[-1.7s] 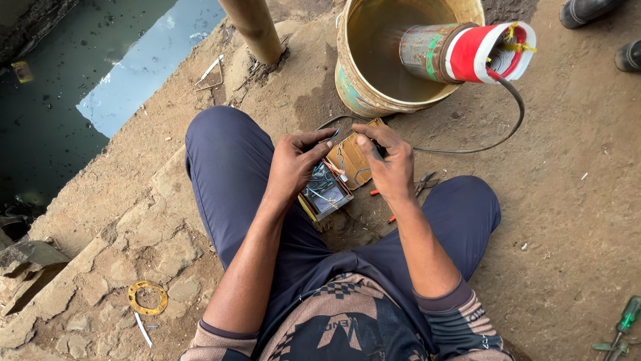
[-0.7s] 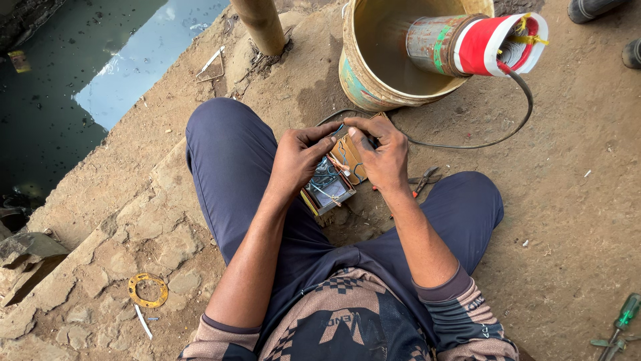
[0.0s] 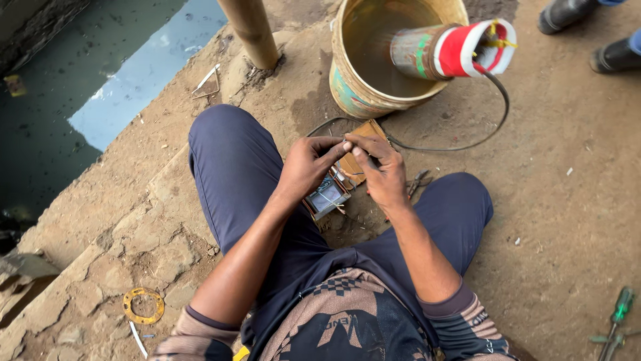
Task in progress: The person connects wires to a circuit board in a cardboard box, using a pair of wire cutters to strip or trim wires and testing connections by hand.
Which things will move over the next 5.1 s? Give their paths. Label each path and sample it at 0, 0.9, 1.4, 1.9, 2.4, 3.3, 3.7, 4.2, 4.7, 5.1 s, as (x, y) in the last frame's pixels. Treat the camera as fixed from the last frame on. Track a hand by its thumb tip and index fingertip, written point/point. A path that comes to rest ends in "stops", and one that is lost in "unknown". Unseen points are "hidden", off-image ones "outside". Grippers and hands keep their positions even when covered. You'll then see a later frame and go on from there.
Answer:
multimeter in open cardboard box: (325, 195) (325, 195) (325, 195) (315, 172) (330, 173) (344, 176) (346, 175) (343, 174) stops
blue test lead wire with knot: hidden hidden (281, 125) (279, 122) (288, 209) stops
blue test lead wire: hidden hidden (297, 122) (342, 138) stops
left hand: (347, 146)/(346, 142) (320, 162)/(314, 161) (277, 149)/(269, 157) (297, 162)/(284, 166) (310, 247)/(302, 236) (316, 193)/(314, 178) (321, 198)/(314, 180) (322, 198)/(316, 183) (318, 192)/(316, 185) (319, 191)/(317, 183)
right hand: (354, 150)/(349, 137) (322, 145)/(318, 143) (319, 154)/(319, 153) (331, 175)/(347, 171) (360, 160)/(349, 152) (323, 189)/(326, 183) (319, 187)/(318, 178) (321, 185)/(320, 177) (324, 190)/(330, 187) (323, 190)/(330, 187)

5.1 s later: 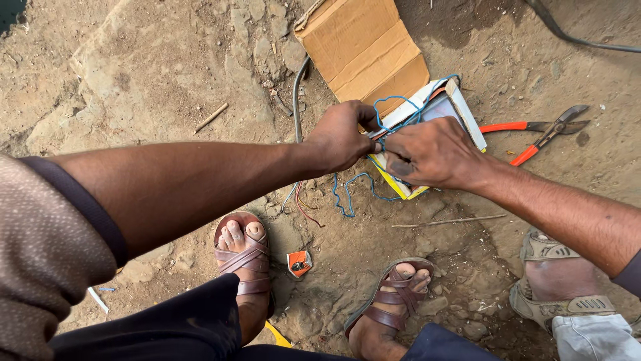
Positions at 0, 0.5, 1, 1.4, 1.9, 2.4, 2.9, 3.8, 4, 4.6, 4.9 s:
multimeter in open cardboard box: (426, 125) (422, 130) (424, 128) (431, 124) (463, 116) stops
blue test lead wire with knot: (335, 196) (335, 196) (335, 196) (335, 196) (366, 157) (381, 136) (364, 131) (376, 90) (368, 65) (371, 102) (366, 120)
blue test lead wire: (453, 76) (453, 76) (453, 76) (453, 76) (453, 76) (453, 76) (482, 52) (567, 78) (547, 76) (507, 28) (516, 63)
left hand: (377, 149)/(373, 132) (378, 151)/(376, 127) (378, 149)/(375, 125) (374, 141)/(376, 126) (378, 93)/(383, 93) (382, 194)/(355, 168) (367, 100)/(365, 99) (386, 108)/(364, 137) (369, 88)/(351, 89) (389, 177)/(410, 149) (437, 193)/(405, 174)
right hand: (391, 157)/(402, 152) (398, 155)/(401, 141) (391, 157)/(391, 150) (406, 164)/(386, 140) (492, 99)/(493, 97) (511, 88)/(521, 35) (492, 69)/(476, 33) (546, 55)/(536, 74) (543, 48)/(547, 45) (497, 96)/(531, 38) (484, 161)/(473, 139)

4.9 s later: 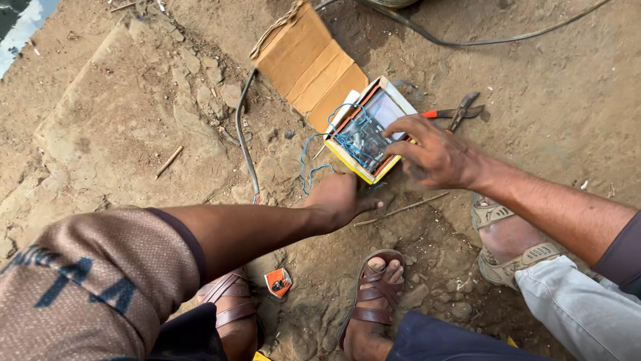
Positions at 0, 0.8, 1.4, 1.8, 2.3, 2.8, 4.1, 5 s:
blue test lead wire with knot: (304, 155) (295, 148) (300, 124) (306, 120) (303, 126) (299, 129) (289, 137) (289, 139)
blue test lead wire: (406, 85) (414, 88) (419, 90) (404, 129) (403, 145) (379, 213) (380, 214) (364, 225)
left hand: (381, 205)/(353, 194) (346, 215)/(345, 214) (354, 179)/(346, 167) (352, 168)/(354, 161) (361, 181)/(361, 180) (356, 182)/(352, 188) (349, 190)/(345, 189) (342, 207)/(336, 204)
right hand: (409, 168)/(392, 151) (428, 161)/(415, 158) (423, 144)/(423, 135) (375, 176)/(370, 175) (372, 177)/(369, 180) (364, 192)/(361, 191) (374, 169)/(356, 155) (380, 208)/(367, 186)

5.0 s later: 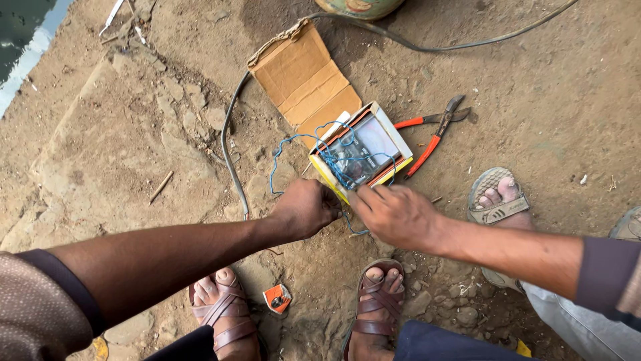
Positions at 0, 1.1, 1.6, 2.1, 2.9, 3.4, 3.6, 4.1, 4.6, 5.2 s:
blue test lead wire: (357, 231) (353, 229) (350, 231) (361, 217) (352, 220) stops
right hand: (372, 213)/(357, 192) (367, 225)/(343, 191) (375, 229)/(340, 196) (378, 258)/(371, 238) (371, 211)/(354, 180) (378, 215)/(361, 189) (375, 220)/(358, 186) (361, 219)/(360, 189) (357, 191)/(363, 178) (350, 191)/(356, 174)

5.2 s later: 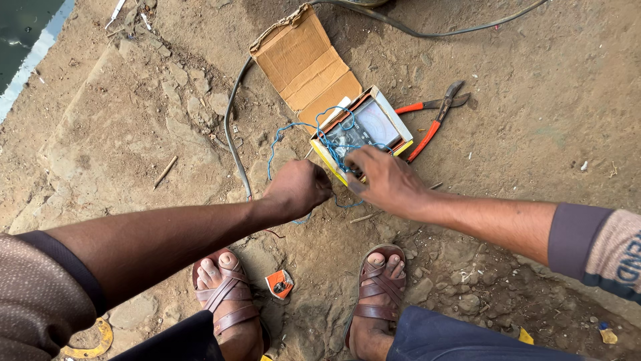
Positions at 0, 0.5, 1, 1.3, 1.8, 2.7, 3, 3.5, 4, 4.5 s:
left hand: (327, 195)/(323, 192) (327, 183)/(327, 179) (330, 186)/(326, 183) (328, 187)/(324, 184) (325, 179)/(324, 174) (325, 180)/(325, 175) (326, 190)/(326, 186) (324, 184)/(320, 181) (311, 184)/(308, 179) (304, 178)/(307, 171)
right hand: (346, 178)/(353, 162) (343, 176)/(349, 171) (353, 192)/(353, 178) (355, 181)/(364, 171) (350, 162)/(354, 156) (377, 223)/(345, 179) (364, 216)/(364, 188) (345, 177)/(351, 157) (341, 153)/(334, 140) (354, 178)/(333, 158)

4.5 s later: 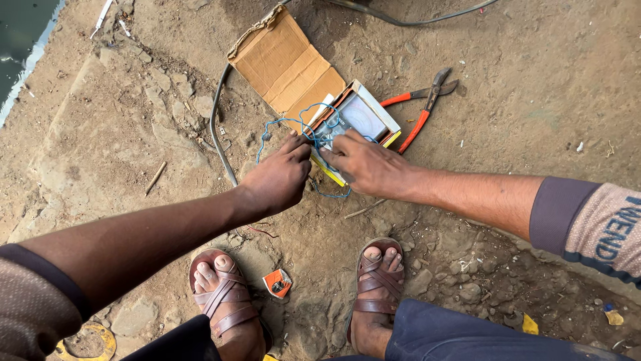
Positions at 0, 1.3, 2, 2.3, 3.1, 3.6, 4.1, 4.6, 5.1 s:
blue test lead wire with knot: (264, 135) (268, 133) (273, 133) (272, 135) (275, 136) (274, 136) (274, 136) (270, 146) (266, 160)
blue test lead wire: (335, 197) (312, 200) (368, 197) (352, 199) (360, 201) (365, 198) (362, 197) (346, 239) (344, 231)
left hand: (298, 176)/(301, 169) (301, 182)/(309, 170) (308, 186)/(312, 173) (308, 190)/(309, 180) (314, 198)/(313, 195) (318, 205)/(316, 199) (315, 214)/(315, 210) (299, 232)/(299, 237) (309, 244)/(311, 240)
right hand: (348, 174)/(326, 154) (306, 216)/(314, 212) (370, 255)/(357, 238) (352, 268)/(350, 257) (332, 232)/(341, 237) (334, 226)/(339, 231) (336, 239)/(349, 239) (353, 192)/(343, 170) (342, 173)/(342, 155)

